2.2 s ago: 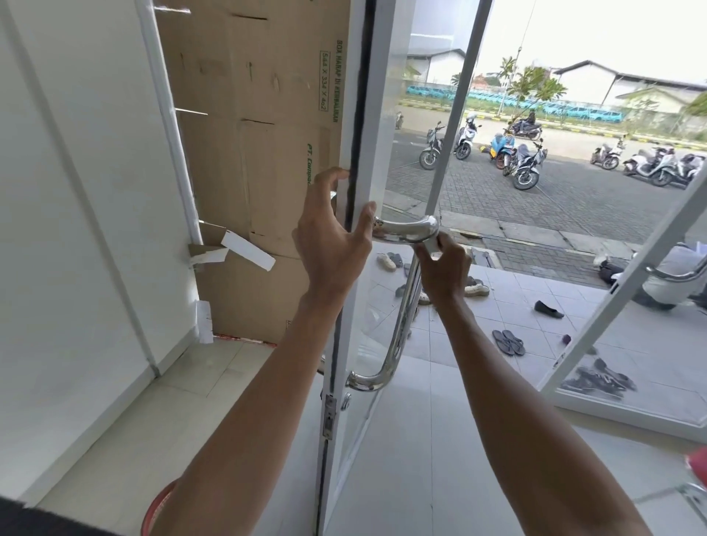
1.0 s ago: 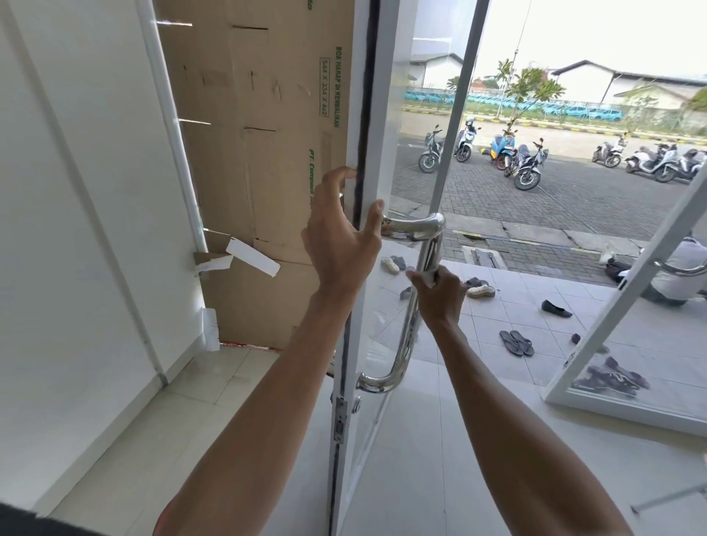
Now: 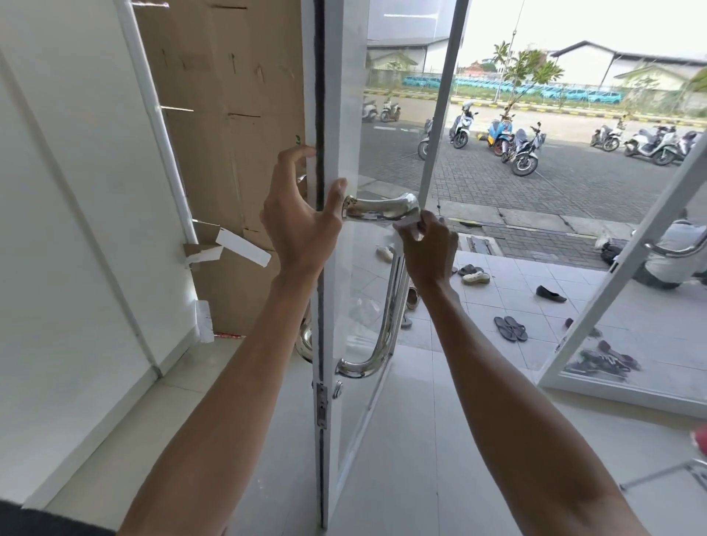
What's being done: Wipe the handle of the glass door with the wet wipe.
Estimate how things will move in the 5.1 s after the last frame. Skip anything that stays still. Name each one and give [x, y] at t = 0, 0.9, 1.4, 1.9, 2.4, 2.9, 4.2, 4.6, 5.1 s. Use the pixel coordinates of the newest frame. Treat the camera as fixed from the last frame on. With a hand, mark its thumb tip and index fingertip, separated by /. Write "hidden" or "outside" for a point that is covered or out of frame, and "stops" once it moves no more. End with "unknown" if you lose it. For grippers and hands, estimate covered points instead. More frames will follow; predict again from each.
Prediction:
white wet wipe: [410, 222] [391, 292] [392, 249] [388, 276] [380, 320] [377, 335] [358, 354] [356, 352] [358, 347]
white-framed glass door with chrome handle: [370, 234] [371, 235] [364, 233] [359, 234] [354, 233] [354, 234] [348, 232] stops
left hand: [344, 173]/[310, 156] [336, 173]/[303, 153] [327, 170]/[293, 151] [324, 170]/[291, 152] [323, 170]/[288, 151] [324, 170]/[289, 153] [312, 168]/[280, 153] stops
right hand: [400, 222]/[408, 224] [380, 295]/[390, 293] [382, 252]/[388, 253] [375, 271]/[388, 269] [367, 319]/[378, 322] [365, 334]/[367, 341] [344, 349]/[355, 365] [343, 349]/[348, 361] [344, 347]/[364, 345]

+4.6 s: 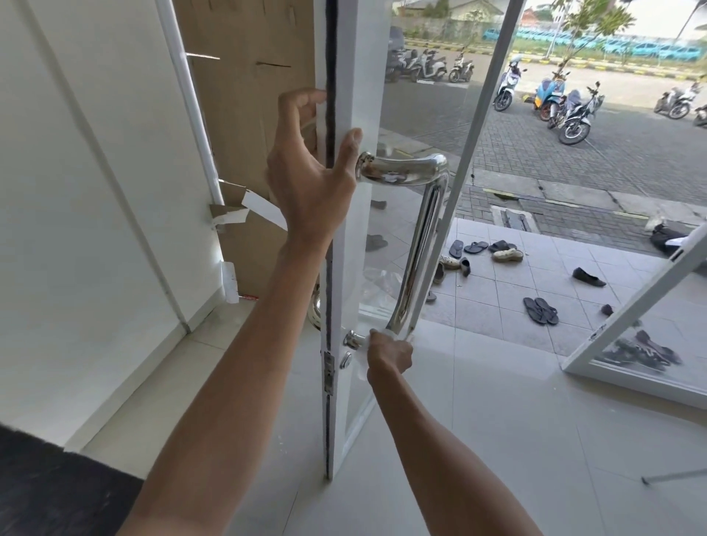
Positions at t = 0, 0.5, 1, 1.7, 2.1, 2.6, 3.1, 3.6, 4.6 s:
white wet wipe: [388, 335] [391, 331] [372, 343] [348, 360] [363, 347] [372, 352] [388, 354] [408, 340] [409, 348]
white-framed glass door with chrome handle: [391, 207] [392, 206] [395, 209] [397, 209] [398, 209] [407, 204] [421, 204] stops
left hand: [356, 123]/[315, 103] [359, 124]/[321, 105] [361, 129]/[323, 104] [363, 124]/[322, 103] [365, 128]/[326, 106] [382, 132]/[342, 107] [398, 135]/[361, 110] [401, 135]/[364, 108] [401, 128]/[363, 105]
right hand: [374, 331]/[378, 344] [376, 330]/[397, 329] [368, 351]/[379, 335] [370, 359]/[364, 358] [378, 359]/[378, 348] [380, 367]/[379, 346] [392, 362]/[391, 361] [407, 356]/[400, 353] [403, 347]/[396, 347]

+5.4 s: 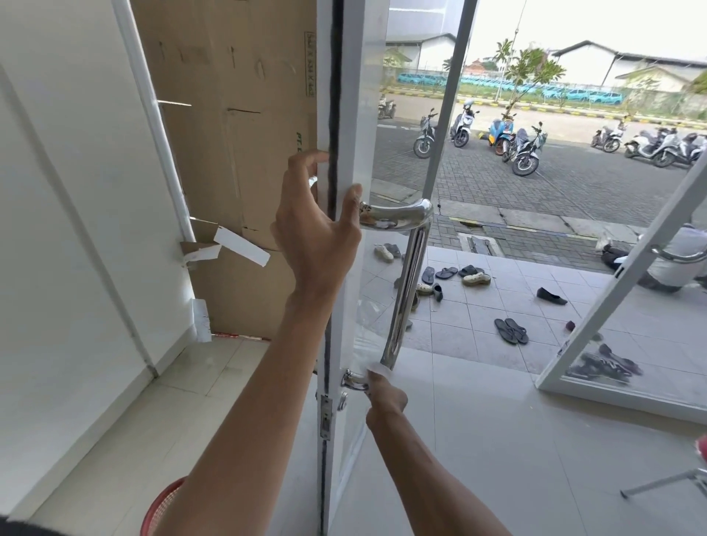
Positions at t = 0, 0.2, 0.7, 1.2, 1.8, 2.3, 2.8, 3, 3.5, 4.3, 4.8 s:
white wet wipe: [377, 371] [365, 383] [365, 382] [370, 376] [398, 320] [399, 318] [397, 313] [404, 285] [407, 281] [424, 217] [379, 222]
white-framed glass door with chrome handle: [380, 240] [381, 240] [382, 239] [380, 240] [384, 239] [385, 238] [381, 238] [379, 240] [379, 237] [371, 234] [354, 225]
left hand: [357, 180]/[323, 160] [356, 181]/[323, 161] [356, 179]/[322, 160] [354, 177]/[319, 159] [359, 181]/[323, 159] [362, 179]/[326, 159] [360, 180]/[322, 158] [358, 178]/[320, 159] [360, 180]/[325, 159] [348, 182]/[315, 159] [324, 175]/[290, 151]
right hand: [362, 365]/[371, 385] [343, 370]/[355, 394] [347, 369]/[361, 396] [354, 362]/[366, 388] [383, 319]/[394, 323] [406, 323]/[404, 324] [406, 322]/[405, 320] [410, 292]/[411, 284] [416, 287]/[416, 283] [414, 228]/[411, 216] [386, 217]/[371, 193]

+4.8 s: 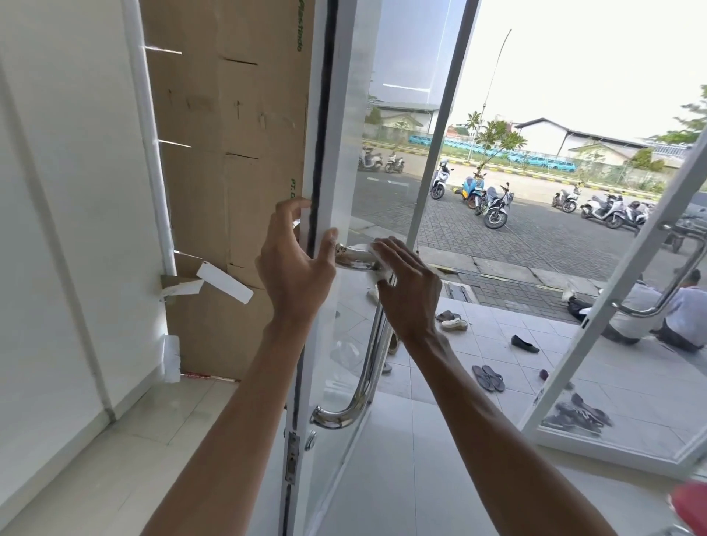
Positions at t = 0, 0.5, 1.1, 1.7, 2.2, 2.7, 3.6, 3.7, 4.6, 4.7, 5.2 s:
white wet wipe: [378, 269] [320, 255] [324, 260] [312, 256] [305, 251] [314, 251] [310, 244] [319, 241] [282, 229] stops
white-framed glass door with chrome handle: [358, 271] [347, 268] [341, 261] [349, 259] [372, 254] [381, 251] [394, 255] [395, 252] [387, 241] stops
left hand: [334, 226]/[305, 204] [307, 217]/[277, 199] [297, 215]/[268, 196] [295, 214]/[268, 195] [297, 215]/[266, 197] [291, 217]/[265, 199] [282, 219]/[259, 202] [281, 218]/[260, 200] [261, 207]/[255, 212] [262, 209]/[264, 220] [268, 234]/[264, 215]
right hand: [384, 264]/[372, 243] [317, 257]/[312, 238] [326, 258]/[327, 236] [310, 254]/[309, 232] [311, 254]/[303, 241] [315, 253]/[308, 237] [315, 245]/[305, 247] [318, 246]/[331, 256] [296, 233]/[291, 231] [296, 233]/[291, 233] [298, 234]/[292, 238]

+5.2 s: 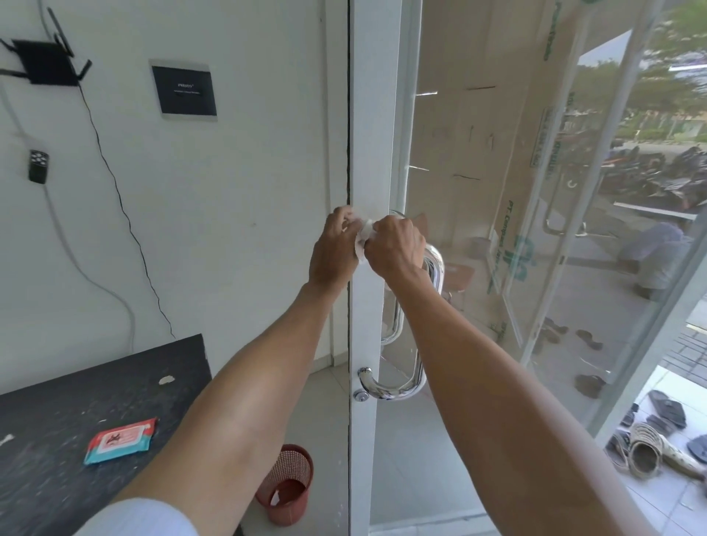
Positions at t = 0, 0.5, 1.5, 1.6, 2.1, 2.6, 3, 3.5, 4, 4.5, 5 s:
white wet wipe: [365, 235] [367, 239] [398, 242] [389, 239] [407, 248] [389, 239] [399, 250] [404, 258] [384, 242] [398, 249] [392, 240]
left hand: [357, 235]/[359, 219] [352, 242]/[368, 234] [366, 249]/[368, 238] [371, 247]/[370, 242] [361, 244]/[364, 241] [373, 243]/[380, 236] [394, 223]/[369, 243] [391, 233]/[379, 241] [361, 241]/[376, 238] [361, 239]/[376, 239] [369, 244]/[377, 236]
right hand: [379, 239]/[378, 243] [374, 244]/[379, 239] [414, 245]/[406, 238] [407, 237]/[399, 238] [418, 252]/[409, 243] [399, 246]/[394, 240] [389, 264]/[408, 223] [406, 247]/[410, 210] [404, 245]/[399, 240] [401, 258]/[405, 254] [407, 248]/[406, 247]

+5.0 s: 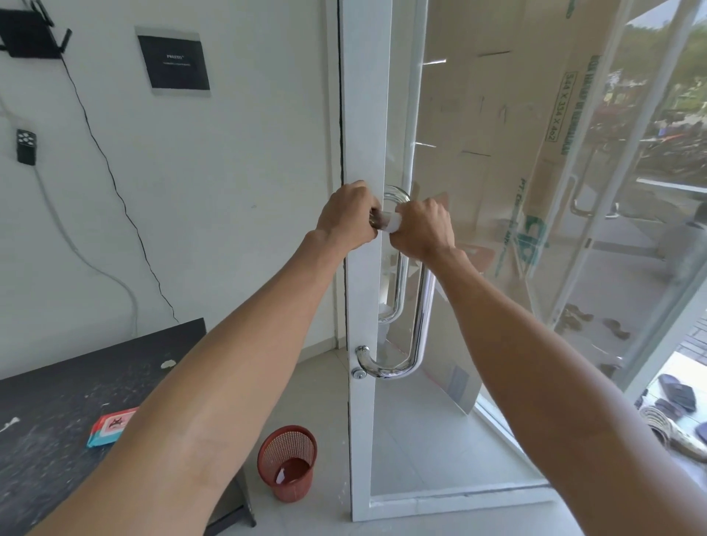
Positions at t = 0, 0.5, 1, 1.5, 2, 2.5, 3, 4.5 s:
white wet wipe: [392, 222] [410, 225] [419, 227] [421, 249] [423, 279] [417, 251] [414, 302] [413, 331]
white-framed glass door with chrome handle: [511, 254] [505, 253] [502, 255] [502, 255] [501, 254] [494, 256] [491, 252] [487, 259]
right hand: [408, 231]/[407, 229] [416, 234]/[417, 235] [422, 236]/[419, 235] [412, 248]/[415, 253] [405, 285]/[410, 290] [414, 248]/[416, 254] [402, 300]/[405, 308] [397, 330]/[402, 336]

